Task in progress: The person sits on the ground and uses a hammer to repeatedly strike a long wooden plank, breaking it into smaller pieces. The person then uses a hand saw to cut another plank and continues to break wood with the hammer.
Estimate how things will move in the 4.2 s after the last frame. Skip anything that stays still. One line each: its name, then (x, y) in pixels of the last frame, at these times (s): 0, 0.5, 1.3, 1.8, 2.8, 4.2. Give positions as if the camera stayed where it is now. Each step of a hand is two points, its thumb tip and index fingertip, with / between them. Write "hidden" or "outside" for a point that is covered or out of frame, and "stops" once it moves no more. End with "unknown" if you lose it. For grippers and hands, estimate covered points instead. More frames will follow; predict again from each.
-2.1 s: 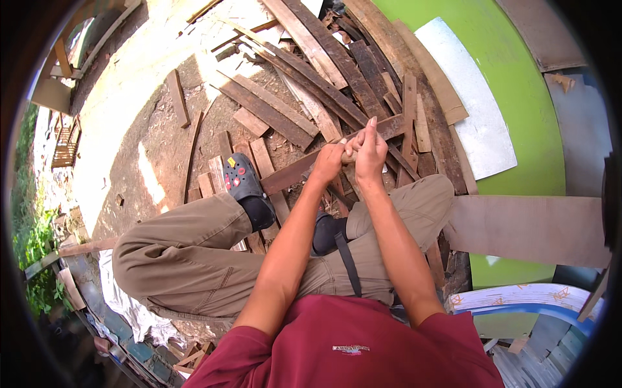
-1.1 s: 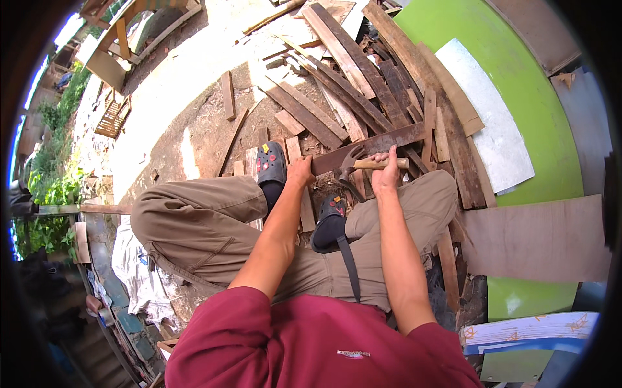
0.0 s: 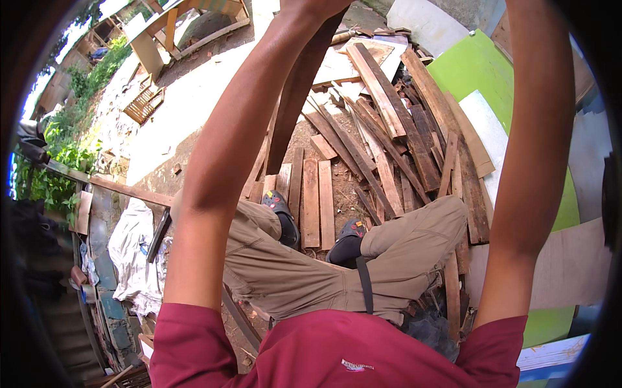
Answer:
claw hammer with wooden handle: (360, 43) hidden (198, 39) (288, 129) (332, 172) (344, 173)
long dark wooden plank: (303, 78) (224, 29) (239, 85) (240, 121) (296, 164) (319, 177)
left hand: outside outside (246, 95)/(258, 102) (239, 120)/(251, 136) (297, 172)/(299, 186) (312, 179)/(316, 194)

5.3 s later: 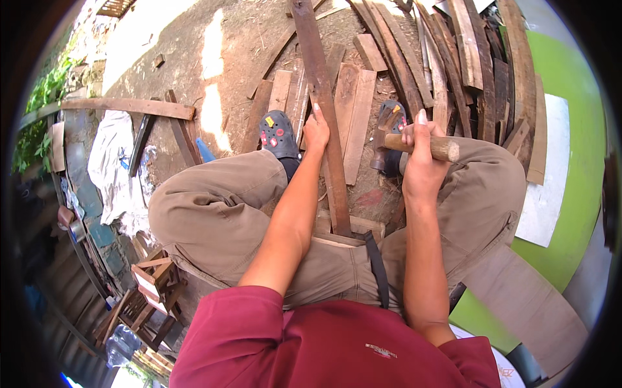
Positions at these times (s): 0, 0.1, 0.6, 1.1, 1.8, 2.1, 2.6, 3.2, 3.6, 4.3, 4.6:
claw hammer with wooden handle: (403, 144) (408, 160) (401, 184) (385, 166) (394, 168) (389, 170) (412, 199) (412, 208) (403, 208) outside (344, 33)
long dark wooden plank: (323, 102) (335, 105) (345, 97) (352, 114) (357, 127) (348, 120) (358, 102) (357, 107) (348, 110) (345, 89) (345, 89)
left hand: (316, 104)/(317, 117) (329, 101)/(327, 113) (335, 96)/(336, 110) (349, 102)/(345, 114) (347, 150)/(344, 158) (339, 156)/(329, 158) (361, 140)/(345, 141) (355, 153)/(345, 157) (340, 148)/(323, 147) (136, 45)/(159, 39) (202, 92)/(199, 87)
right hand: (421, 113)/(410, 136) (423, 128)/(414, 153) (422, 162)/(416, 179) (399, 142)/(391, 161) (405, 145)/(397, 165) (404, 146)/(396, 165) (451, 175)/(433, 191) (451, 187)/(437, 204) (443, 185)/(430, 203) unknown

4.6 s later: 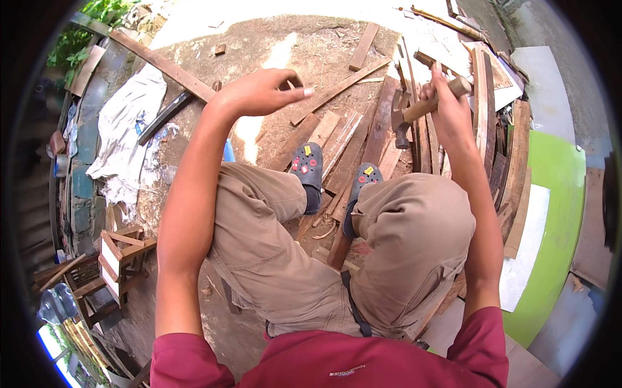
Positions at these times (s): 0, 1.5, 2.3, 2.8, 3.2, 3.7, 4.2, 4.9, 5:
claw hammer with wooden handle: (423, 108) (417, 140) (332, 77) (309, 89) (346, 108) (376, 123) (383, 117) (405, 123) (403, 121)
left hand: (310, 94)/(296, 89) (410, 155)/(417, 135) (352, 76)/(347, 75) (334, 91)/(329, 92) (367, 102)/(360, 110) (388, 95)/(383, 101) (402, 89)/(391, 93) (423, 103)/(417, 112) (421, 100)/(416, 110)
right hand: (433, 69)/(431, 84) (430, 121)/(414, 126) (392, 165)/(393, 165) (328, 183)/(335, 182) (343, 143)/(357, 115) (366, 145)/(373, 140) (376, 127)/(378, 130) (387, 140)/(391, 137) (388, 140)/(392, 137)

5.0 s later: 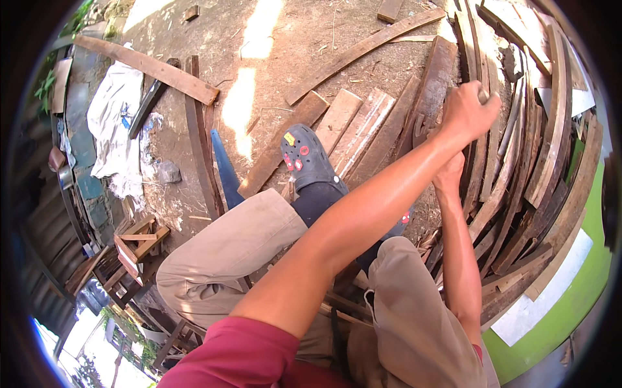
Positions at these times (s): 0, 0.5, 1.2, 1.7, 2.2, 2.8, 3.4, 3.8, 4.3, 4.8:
claw hammer with wooden handle: (457, 118) (461, 116) (449, 133) (437, 152) (436, 160) (442, 127) (441, 130) (441, 132) (436, 138) (438, 123)
thin wooden slat: (363, 48) (363, 48) (363, 48) (363, 48) (363, 48) (363, 48) (356, 49) (307, 122) (282, 146) (281, 145)
left hand: (492, 96)/(481, 108) (437, 86)/(447, 95) (430, 103)/(447, 134) (425, 122)/(439, 151) (421, 137)/(434, 160) (332, 67)/(318, 58) (313, 77)/(300, 63) (239, 149)/(238, 128) (221, 160)/(221, 140) (219, 160)/(218, 140)
right hand: (430, 142)/(436, 134) (497, 103)/(471, 98) (455, 110)/(451, 133) (442, 137)/(435, 152) (440, 150)/(431, 165) (449, 81)/(451, 99) (452, 80)/(451, 98) (460, 81)/(452, 99) (438, 94)/(432, 115) (458, 67)/(450, 83)

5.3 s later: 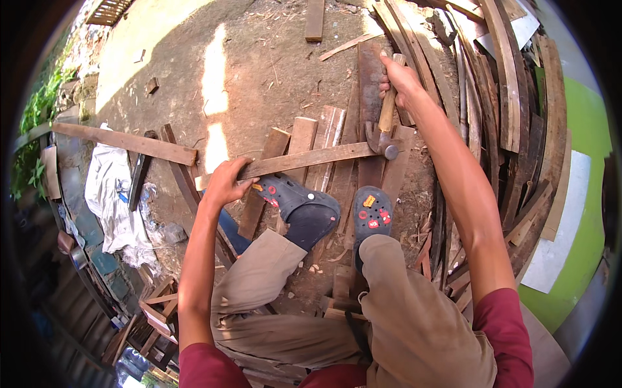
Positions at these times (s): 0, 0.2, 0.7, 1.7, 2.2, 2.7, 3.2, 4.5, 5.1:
claw hammer with wooden handle: (388, 112) (383, 127) (379, 124) (386, 148) (386, 139) (387, 143) (414, 112) (424, 126) (424, 140)
thin wooden slat: (290, 162) (315, 148) (312, 155) (312, 155) (321, 154) (323, 153) (311, 154) (232, 66) (232, 66)
short flat wooden board: (315, 18) (315, 18) (315, 18) (315, 18) (315, 18) (315, 18) (315, 18) (316, 18) (306, 115)
left hand: (255, 181)/(250, 162) (276, 161)/(271, 143) (353, 94)/(372, 105) (369, 139)/(389, 153) (360, 166)/(356, 146) (345, 168)/(348, 147) (313, 166)/(320, 144) (321, 50)/(297, 52) (310, 134)/(280, 113)
right hand: (379, 54)/(385, 70) (370, 67)/(378, 87) (386, 57)/(383, 85) (388, 129)/(390, 153) (365, 119)/(372, 135) (365, 122)/(377, 138) (402, 109)/(414, 110) (409, 118)/(417, 117) (419, 115)/(422, 119)

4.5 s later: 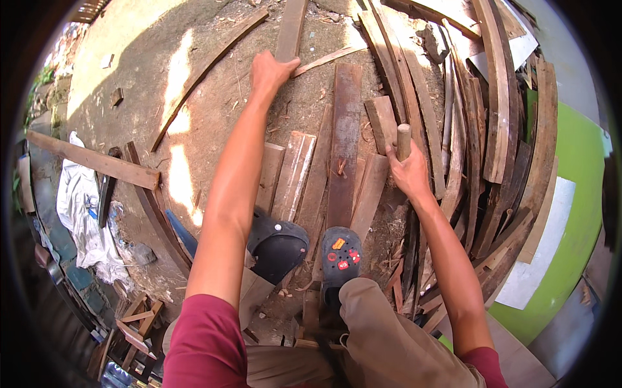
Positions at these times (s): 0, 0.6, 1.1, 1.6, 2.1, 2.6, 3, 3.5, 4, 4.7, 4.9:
claw hammer with wooden handle: (403, 155) (402, 170) (461, 198) (383, 183) (353, 152) (354, 171) (353, 172) (360, 258) (370, 279) (409, 277) (409, 256)
short flat wooden board: (291, 29) (271, 147) (297, 192) (298, 192) (317, 197) (320, 195) (320, 195) (320, 195) (320, 195) (320, 195) (324, 191)
bent rusty nail: (341, 167) (341, 167) (341, 167) (341, 167) hidden hidden hidden (345, 207) (330, 231) hidden hidden
left hand: (295, 64)/(269, 65) (277, 161)/(245, 137) (283, 202)/(274, 172) (318, 201)/(312, 173) (324, 209)/(314, 184) (321, 164)/(323, 147) (325, 134)/(359, 125) (343, 231)/(377, 228) (324, 198)/(330, 194) (225, 163)/(211, 160) (339, 197)/(331, 159)
right hand: (388, 146)/(396, 144) (399, 144)/(402, 147) (486, 163)/(476, 181) (372, 147)/(381, 168) (334, 113)/(340, 122) (356, 96)/(351, 127) (344, 118)/(340, 135) (361, 256)/(362, 263) (388, 308)/(403, 300) (386, 279)/(403, 280) (389, 255)/(399, 257)

